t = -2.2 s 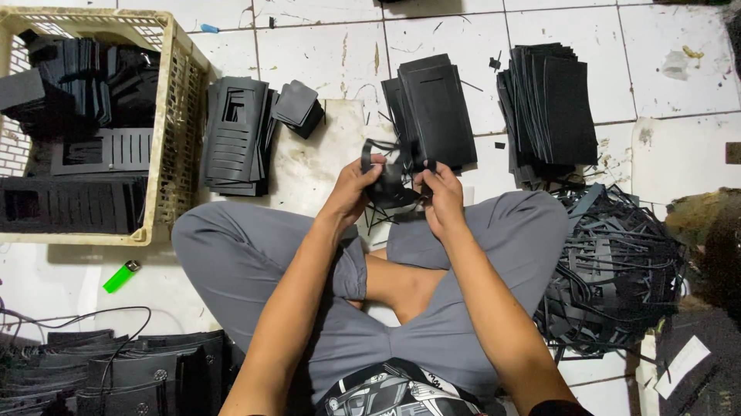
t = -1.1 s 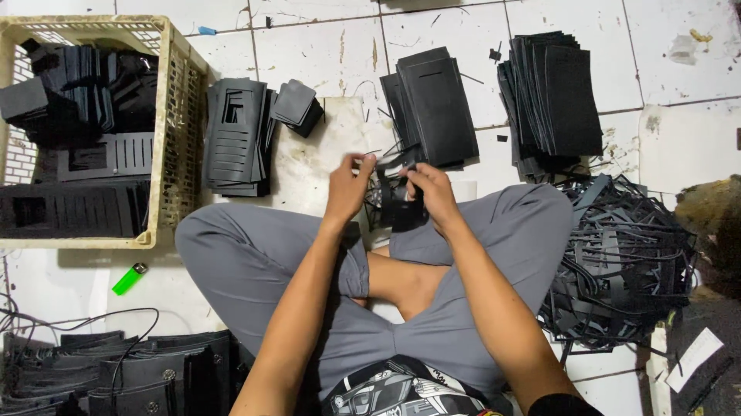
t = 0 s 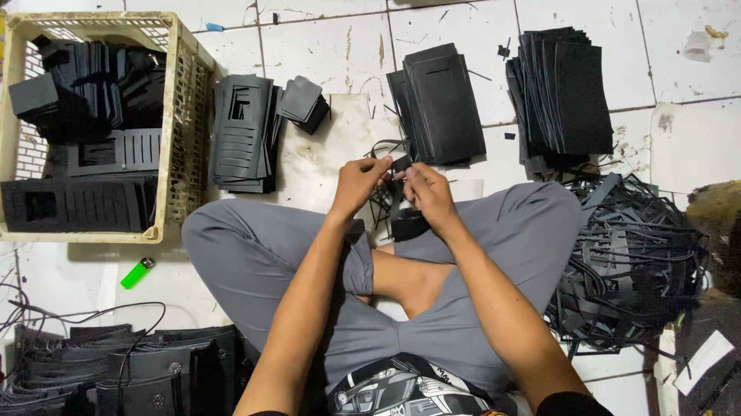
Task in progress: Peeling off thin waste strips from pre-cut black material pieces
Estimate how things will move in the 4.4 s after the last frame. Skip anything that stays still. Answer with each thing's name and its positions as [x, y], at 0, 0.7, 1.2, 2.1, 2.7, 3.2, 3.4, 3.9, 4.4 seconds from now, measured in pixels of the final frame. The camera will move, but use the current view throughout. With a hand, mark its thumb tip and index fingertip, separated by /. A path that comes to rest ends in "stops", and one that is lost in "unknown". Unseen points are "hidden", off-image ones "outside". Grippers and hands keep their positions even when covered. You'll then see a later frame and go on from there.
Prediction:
black slotted wallet panel: [403, 199] [402, 200] [393, 172] [375, 143] [396, 173] [397, 177] [397, 170] [399, 180] [396, 178]
left hand: [389, 160]/[388, 173] [362, 151]/[363, 152] [383, 155]/[383, 159] [357, 141]/[361, 144] [398, 168]/[396, 168] [398, 167]/[394, 163] [390, 160]/[385, 154] [401, 175]/[398, 174] [390, 161]/[385, 161]
right hand: [412, 170]/[402, 178] [424, 168]/[411, 174] [413, 163]/[406, 156] [402, 180]/[398, 176] [407, 174]/[408, 172] [413, 170]/[410, 172] [409, 169]/[408, 168] [404, 176]/[407, 180] [405, 172]/[403, 173]

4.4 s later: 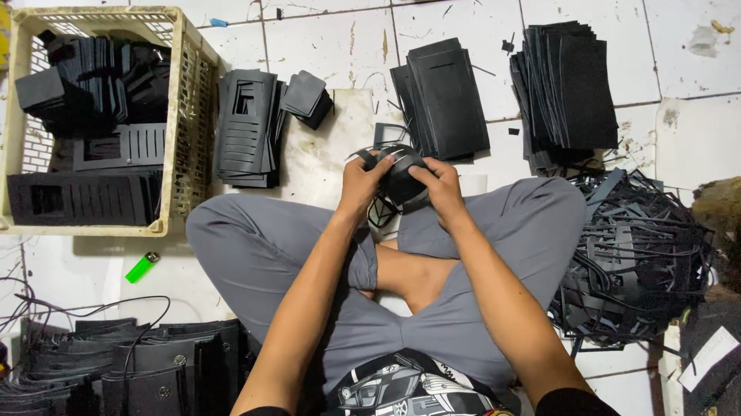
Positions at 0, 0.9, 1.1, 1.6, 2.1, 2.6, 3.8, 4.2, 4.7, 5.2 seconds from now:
black slotted wallet panel: [401, 176] [398, 170] [399, 176] [397, 169] [397, 167] [399, 168] [388, 161] stops
left hand: [394, 159]/[390, 158] [393, 155]/[388, 157] [395, 161]/[390, 167] [412, 174]/[405, 172] [405, 161]/[398, 163] [411, 169]/[402, 169] [404, 170]/[396, 162] [403, 165]/[393, 156] [401, 164]/[390, 154] [369, 149]/[375, 154]
right hand: [410, 169]/[408, 170] [412, 167]/[408, 167] [411, 171]/[409, 169] [414, 171]/[414, 170] [411, 168]/[409, 170] [415, 174]/[412, 174] [411, 173]/[409, 171] [405, 168]/[405, 169] [412, 169]/[413, 168] [414, 173]/[427, 137]

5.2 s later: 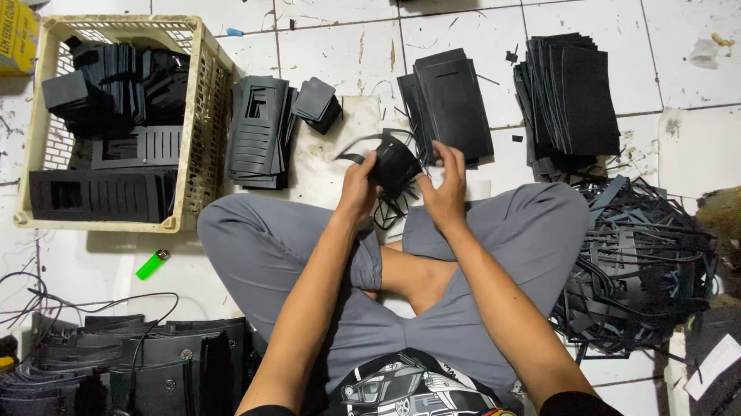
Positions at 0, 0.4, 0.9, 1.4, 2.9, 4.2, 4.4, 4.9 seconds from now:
black slotted wallet panel: [391, 163] [407, 177] [408, 181] [401, 175] [401, 167] stops
left hand: [375, 154]/[381, 160] [397, 169]/[393, 180] [387, 160]/[398, 160] [391, 163]/[397, 161] [400, 174]/[397, 154] [396, 168]/[389, 154] [382, 157]/[385, 148] [388, 162]/[394, 151]
right hand: [419, 179]/[432, 143] [418, 175]/[411, 158] [416, 172]/[414, 169] [411, 168]/[412, 161] [410, 169]/[411, 169] [426, 179]/[424, 181] [434, 175]/[432, 167] [409, 174]/[410, 169]

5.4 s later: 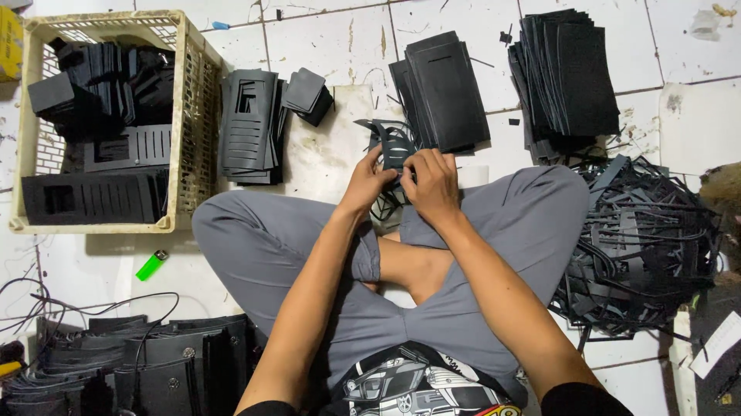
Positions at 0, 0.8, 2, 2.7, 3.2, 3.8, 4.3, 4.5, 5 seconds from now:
black slotted wallet panel: [395, 151] [390, 145] [389, 140] [399, 143] [386, 145] [407, 169] [391, 183] [378, 187] [250, 104]
left hand: [394, 175]/[388, 144] [380, 153]/[375, 142] [385, 159]/[388, 141] [396, 179]/[390, 137] [379, 178]/[369, 136] [381, 174]/[370, 161] [371, 168]/[377, 158] [359, 182]/[356, 166] [230, 120]/[216, 85]
right hand: [405, 167]/[406, 166] [401, 173]/[398, 163] [400, 171]/[402, 171] [404, 175]/[402, 171] [454, 146]/[455, 141] [413, 170]/[418, 150] [411, 158]/[402, 167] [391, 187]/[389, 167] [289, 135]/[293, 108]

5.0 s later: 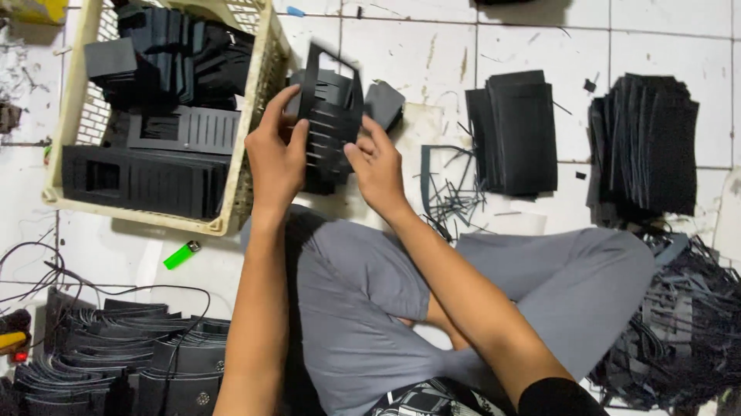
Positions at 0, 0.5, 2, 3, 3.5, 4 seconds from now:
black slotted wallet panel: [329, 113] [306, 124] [319, 127] stops
black pre-cut wallet panel: [524, 139] [524, 139] [514, 139] [432, 183] [419, 176] [417, 177]
left hand: [301, 125]/[298, 87] [286, 143]/[279, 130] [424, 189]/[433, 184] [433, 176]/[422, 169] [416, 170]/[404, 161] [419, 171]/[403, 159]
right hand: [350, 147]/[359, 118] [338, 147]/[346, 130] [509, 169]/[532, 168] [451, 201]/[449, 194] [456, 191]/[453, 188] [460, 188]/[458, 179]

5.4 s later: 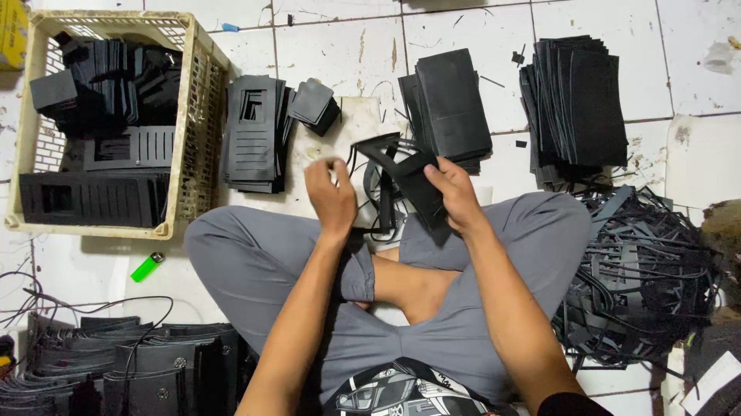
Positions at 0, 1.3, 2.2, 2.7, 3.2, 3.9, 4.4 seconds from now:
black pre-cut wallet panel: [411, 179] [376, 253] [377, 182] [389, 174] [384, 166] [353, 155] [390, 164]
thin black border strip: hidden [414, 185] [435, 147] [435, 147] [435, 147] [390, 142] hidden
left hand: [341, 160]/[342, 168] [411, 233]/[405, 238] [357, 154]/[364, 153] [375, 171]/[375, 171] [369, 170]/[369, 172] [325, 155]/[334, 155] [368, 166]/[372, 166]
right hand: [429, 169]/[422, 162] [449, 146]/[435, 163] [391, 194]/[387, 176] [398, 179]/[395, 170] [404, 168]/[408, 156] [391, 188]/[385, 171] [403, 165]/[403, 162]

